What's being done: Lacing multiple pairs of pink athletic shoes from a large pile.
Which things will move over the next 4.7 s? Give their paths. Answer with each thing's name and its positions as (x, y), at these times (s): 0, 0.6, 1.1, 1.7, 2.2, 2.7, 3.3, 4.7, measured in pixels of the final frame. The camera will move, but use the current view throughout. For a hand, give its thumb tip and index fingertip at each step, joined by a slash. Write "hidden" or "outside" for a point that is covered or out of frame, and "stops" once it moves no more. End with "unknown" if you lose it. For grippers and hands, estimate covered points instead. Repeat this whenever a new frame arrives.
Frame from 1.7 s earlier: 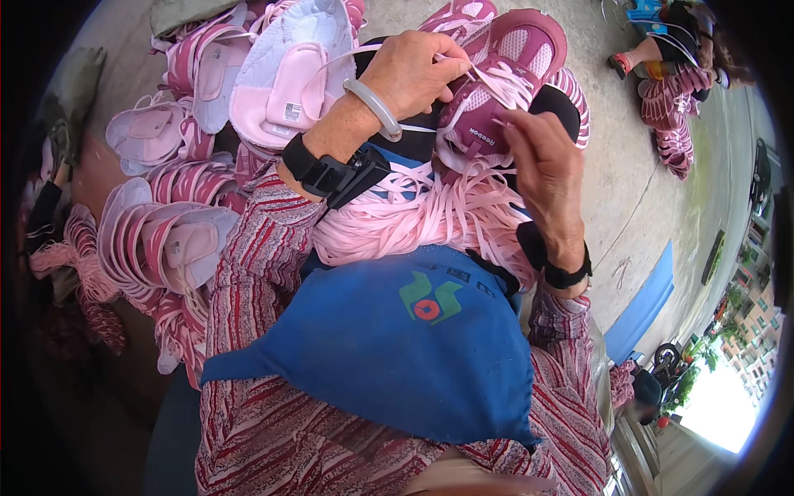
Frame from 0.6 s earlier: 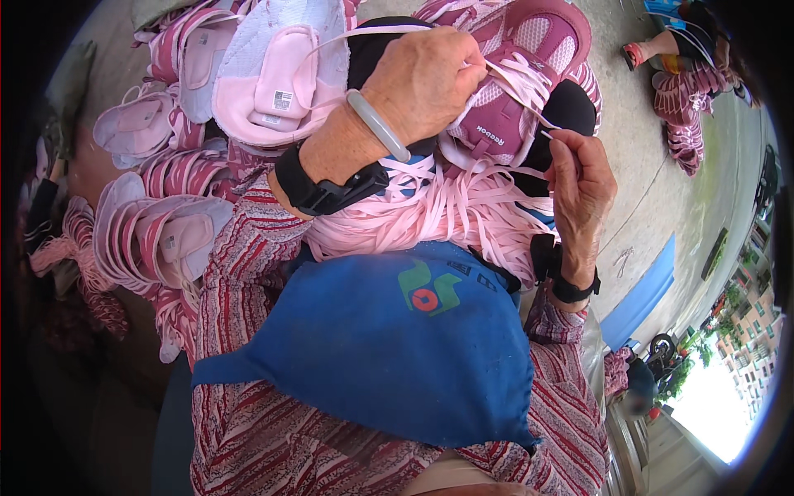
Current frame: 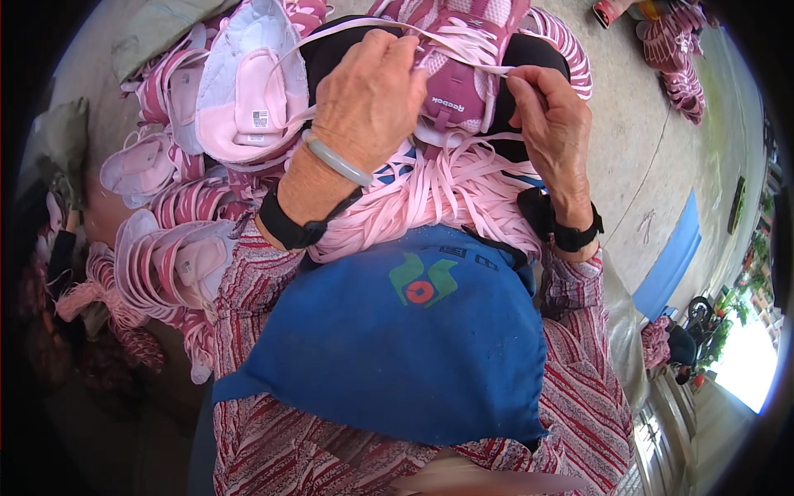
dark pink Reebok shoe upper: (465, 62) (456, 64) (448, 67) (463, 61) (459, 62) (452, 55) (452, 55) (462, 53)
light pink shoelace: (465, 55) (449, 49) (445, 44) (468, 36) (445, 47) (455, 66) (456, 35) (478, 41)
left hand: (427, 71)/(416, 46) (402, 57)/(408, 40) (400, 44)/(408, 32) (452, 46)/(446, 40) (450, 96)/(452, 84) (428, 81)/(432, 71) (424, 55)/(426, 38) (447, 52)/(447, 47)
right hand: (516, 82)/(515, 77) (489, 66)/(490, 66) (477, 80)/(498, 60) (491, 76)/(497, 55) (490, 67)/(499, 59) (416, 201)/(416, 192) (533, 24)/(522, 27) (469, 78)/(472, 66)

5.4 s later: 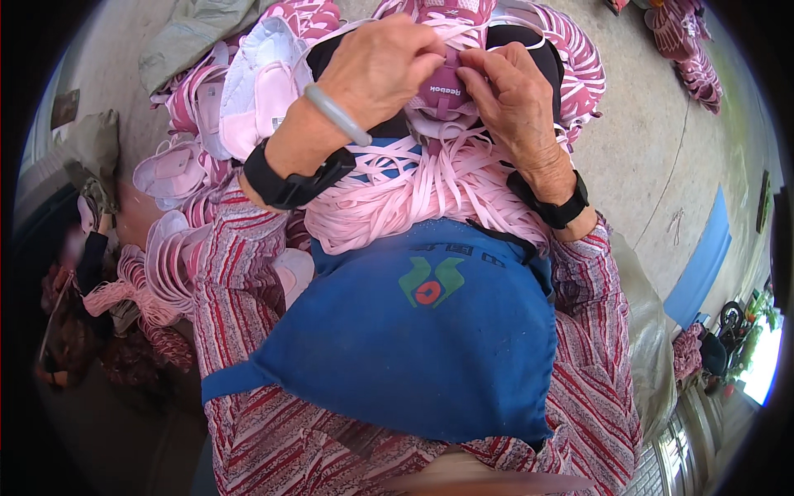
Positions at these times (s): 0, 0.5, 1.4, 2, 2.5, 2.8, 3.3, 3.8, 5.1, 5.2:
left hand: (439, 57)/(438, 47) (429, 59)/(428, 50) (450, 72)/(453, 58) (577, 274)/(573, 267) (425, 50)/(418, 45) (437, 50)/(427, 44) (429, 55)/(425, 45) (445, 51)/(438, 40) (85, 208)/(84, 208) (83, 202)/(84, 206)
right hand: (467, 71)/(468, 57) (466, 72)/(466, 56) (479, 75)/(489, 72) (516, 68)/(501, 44) (475, 66)/(479, 58) (466, 66)/(468, 61) (461, 60)/(458, 45) (469, 64)/(465, 48) (645, 118)/(640, 127) (628, 100)/(628, 102)

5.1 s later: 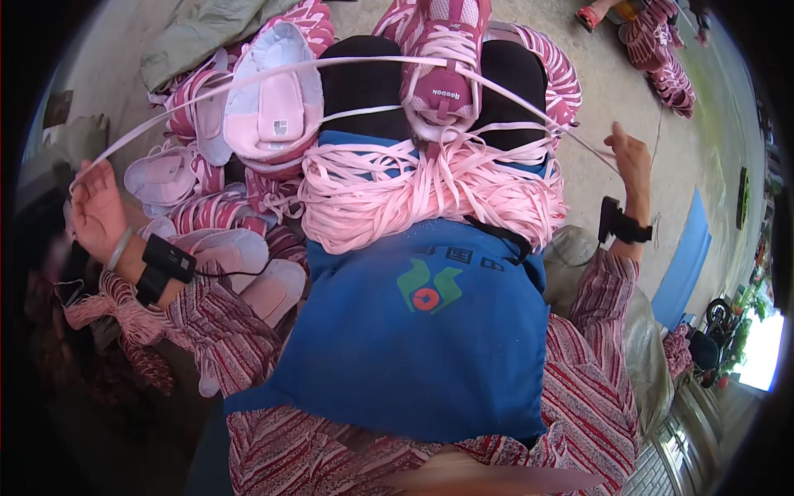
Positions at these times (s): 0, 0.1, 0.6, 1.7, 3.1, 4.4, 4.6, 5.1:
dark pink Reebok shoe upper: (445, 62) (445, 62) (445, 62) (445, 62) (445, 62) (445, 62) (445, 77) (436, 78)
left hand: (75, 203)/(74, 204) (74, 195)/(75, 198) (357, 64)/(365, 52) (350, 41)/(358, 34) (393, 54)/(394, 63) (401, 67)/(394, 50) (410, 91)/(397, 64) (400, 69)/(401, 62)
right hand: (621, 126)/(617, 135) (605, 110)/(604, 112) (474, 75)/(481, 61) (479, 99)/(482, 91) (491, 148)/(488, 132) (492, 97)/(491, 89) stops

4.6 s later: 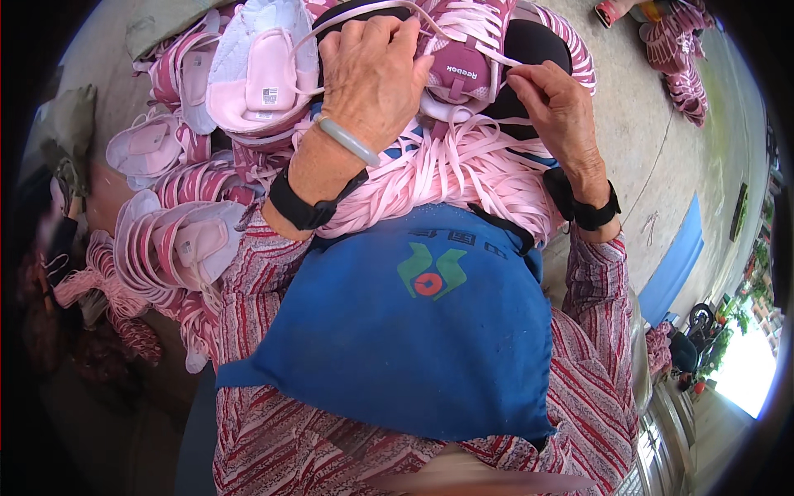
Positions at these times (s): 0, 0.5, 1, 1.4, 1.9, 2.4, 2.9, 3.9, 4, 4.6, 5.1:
dark pink Reebok shoe upper: (466, 50) (459, 50) (474, 49) (467, 40) (468, 19) (471, 14) (470, 20) (478, 46) stops
light pink shoelace: (471, 37) (466, 37) (477, 30) (480, 43) (456, 36) (468, 25) (469, 33) (460, 46) (461, 48) (466, 71) (467, 98)
left hand: (430, 60)/(419, 29) (423, 34)/(424, 27) (437, 35)/(441, 28) (477, 60)/(473, 52) (470, 61)/(472, 47) (484, 54)/(483, 48) (474, 77)/(470, 74) (426, 95)/(431, 86) (429, 96)/(431, 82) (455, 166)/(442, 194) (448, 176)/(447, 207)
right hand: (516, 78)/(516, 72) (514, 76)/(516, 72) (516, 51)/(519, 48) (505, 54)/(508, 48) (487, 57)/(491, 53) (499, 59)/(504, 52) (515, 72)/(520, 51) (526, 153)/(516, 127) (528, 145)/(518, 124) (509, 44)/(515, 42) (527, 80)/(496, 94)

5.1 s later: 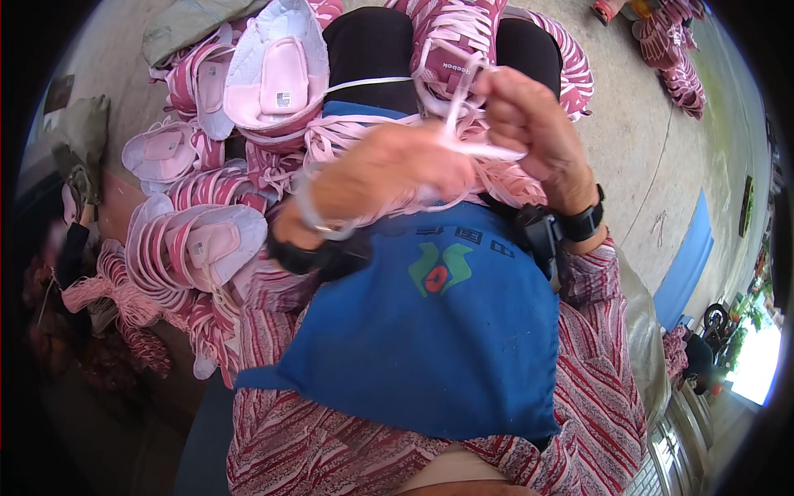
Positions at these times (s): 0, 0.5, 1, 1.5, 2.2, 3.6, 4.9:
dark pink Reebok shoe upper: (454, 43) (454, 43) (454, 43) (454, 43) (454, 43) (476, 54) (466, 46)
light pink shoelace: (462, 87) (456, 38) (453, 34) (469, 35) (469, 31) (468, 39) (468, 40)
left hand: (446, 154)/(449, 188) (78, 130)/(79, 129) (382, 71)/(391, 68) (415, 52)/(409, 49) (427, 50)/(420, 47) (422, 43)/(432, 25) (486, 71)/(485, 57)
right hand: (517, 69)/(490, 84) (580, 16)/(564, 1) (564, 63)/(559, 40) (526, 81)/(526, 75) (536, 75)/(535, 74) (513, 65)/(515, 61) (488, 82)/(501, 66)

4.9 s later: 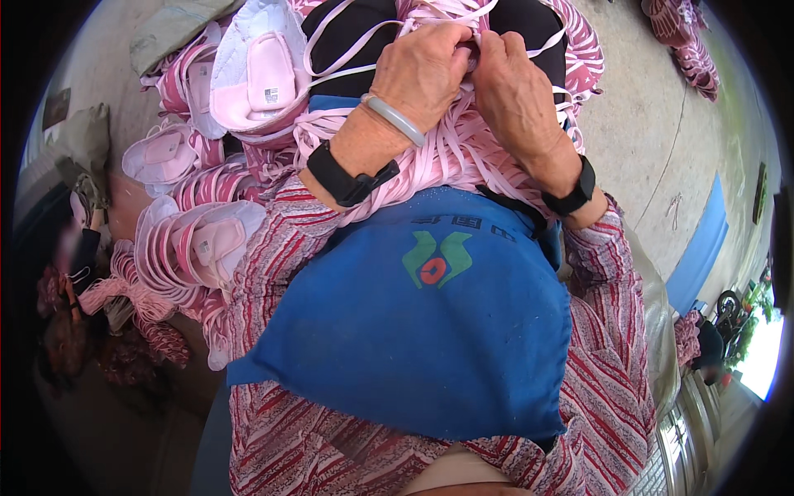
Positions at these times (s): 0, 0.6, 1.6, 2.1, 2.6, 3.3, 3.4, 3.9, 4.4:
dark pink Reebok shoe upper: (444, 25) (435, 25) (435, 25) (435, 25) (435, 25) (432, 42) (426, 47) (434, 43) (418, 38)
light pink shoelace: (449, 17) (448, 22) (435, 36) (437, 31) (437, 34) (431, 39) (425, 40) (431, 35) (417, 23)
left hand: (471, 50)/(468, 35) (461, 103)/(456, 118) (314, 68)/(305, 81) (329, 82)/(336, 65) (343, 72)/(345, 64) (357, 89)/(372, 73) (357, 83)/(363, 61) (347, 58)/(350, 39) (345, 61)/(344, 30)
right hand: (476, 60)/(488, 43) (460, 105)/(454, 64) (568, 46)/(543, 51) (517, 58)/(509, 44) (502, 55)/(498, 46) (489, 55)/(498, 52) (478, 57)/(488, 53) (481, 52)/(482, 42) (474, 63)/(492, 51)

